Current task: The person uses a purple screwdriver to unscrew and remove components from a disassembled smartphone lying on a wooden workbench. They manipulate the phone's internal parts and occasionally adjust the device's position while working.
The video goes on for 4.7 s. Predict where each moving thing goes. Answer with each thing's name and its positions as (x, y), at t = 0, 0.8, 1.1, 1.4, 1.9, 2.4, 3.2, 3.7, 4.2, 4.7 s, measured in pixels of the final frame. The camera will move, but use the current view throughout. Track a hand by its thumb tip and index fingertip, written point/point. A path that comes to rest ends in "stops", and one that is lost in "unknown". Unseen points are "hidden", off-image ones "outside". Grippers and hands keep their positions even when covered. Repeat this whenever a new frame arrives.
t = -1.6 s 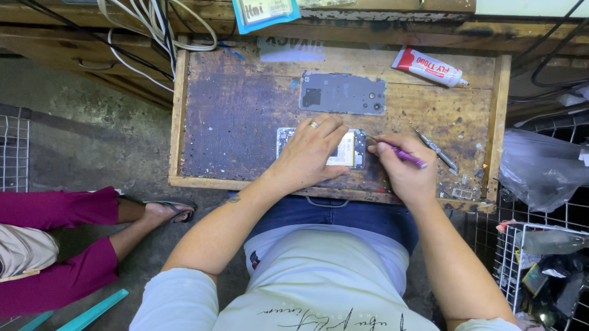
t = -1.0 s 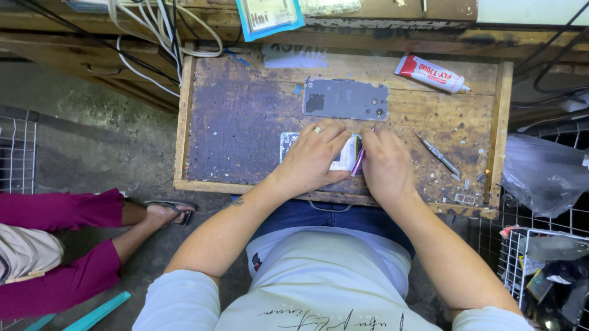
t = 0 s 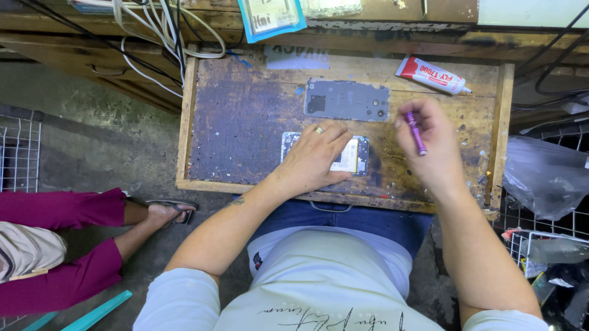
purple screwdriver: (414, 131) (400, 170) (401, 168) (470, 181) (432, 178) (517, 180) (386, 176) (395, 169) (403, 161) (399, 161)
left hand: (347, 177)/(350, 135) (351, 180)/(354, 137) (363, 138)/(363, 137) (366, 135)/(361, 136) (202, 109)/(203, 115) (205, 130)/(194, 120) (358, 182)/(352, 137) stops
right hand: (396, 123)/(400, 113) (388, 164)/(390, 148) (390, 160)/(394, 148) (456, 161)/(462, 148) (425, 172)/(425, 161) (515, 168)/(522, 155) (376, 168)/(380, 161) (379, 159)/(380, 152) (386, 154)/(382, 149) (383, 154)/(381, 151)

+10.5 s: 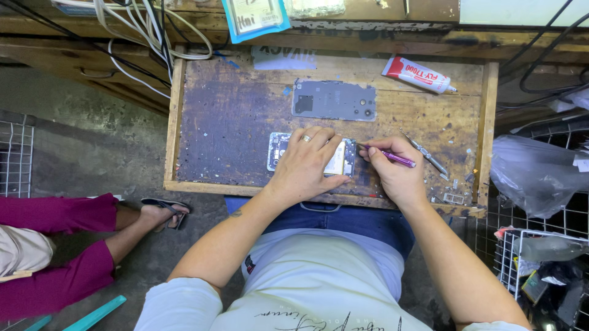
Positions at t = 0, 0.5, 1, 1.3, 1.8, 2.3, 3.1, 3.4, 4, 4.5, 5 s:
purple screwdriver: (389, 155) (389, 152) (387, 153) (402, 151) (400, 152) (370, 188) (370, 186) (372, 183) (389, 156) (389, 154) (386, 150)
left hand: (346, 182)/(340, 136) (345, 181)/(340, 136) (348, 181)/(341, 136) (349, 166)/(346, 135) (354, 144)/(356, 143) (347, 148)/(350, 139) (349, 137)/(350, 132) (290, 117)/(281, 124) (297, 171)/(274, 133) (291, 177)/(280, 139) (292, 178)/(281, 141)
right hand: (372, 149)/(370, 145) (372, 148)/(369, 143) (368, 149)/(366, 144) (383, 141)/(380, 141) (383, 143)/(381, 138) (357, 180)/(358, 167) (355, 180)/(357, 165) (358, 180)/(360, 166) (373, 155)/(372, 145) (370, 152)/(369, 143) (366, 149)/(364, 142)

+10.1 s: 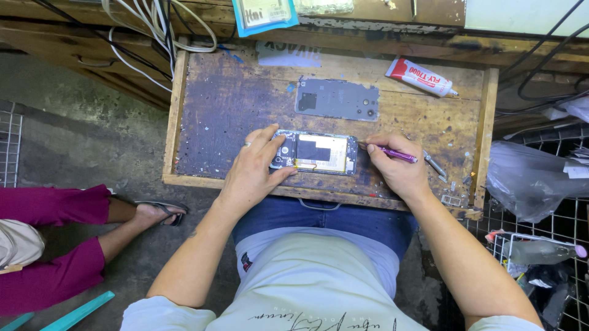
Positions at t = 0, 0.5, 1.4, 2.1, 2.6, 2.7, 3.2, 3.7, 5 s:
purple screwdriver: (390, 152) (389, 151) (387, 148) (391, 150) (408, 156) (412, 156) (399, 162) (369, 162) (365, 188)
opened smartphone with exposed battery: (314, 153) (313, 152) (314, 152) (317, 155) (317, 155) (317, 155) (317, 155) (318, 157) (318, 173)
left hand: (292, 172)/(280, 137) (292, 173)/(281, 138) (291, 173)/(281, 137) (315, 156)/(308, 137) (351, 144)/(352, 142) (351, 145)/(352, 142) (342, 129)/(341, 124) (253, 160)/(243, 140) (225, 148)/(212, 128)
right hand: (370, 147)/(368, 142) (369, 147)/(367, 142) (367, 145)/(366, 139) (372, 145)/(370, 141) (387, 142)/(384, 140) (389, 143)/(388, 137) (378, 152)/(383, 145) (352, 166)/(355, 146) (345, 187)/(351, 173)

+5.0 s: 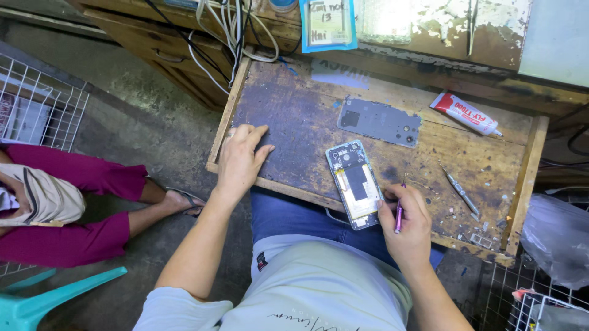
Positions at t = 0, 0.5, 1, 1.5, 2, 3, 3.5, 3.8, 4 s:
purple screwdriver: (400, 208) (398, 207) (409, 224) (409, 252) (412, 250) (411, 245) stops
left hand: (272, 149)/(265, 129) (271, 139)/(267, 143) (232, 122)/(223, 113) (363, 202)/(349, 150) stops
right hand: (380, 203)/(388, 190) (379, 202)/(387, 189) (400, 210)/(405, 196) (397, 235)/(402, 224) (398, 236)/(397, 221) (398, 229)/(398, 218) (394, 223)/(394, 212) stops

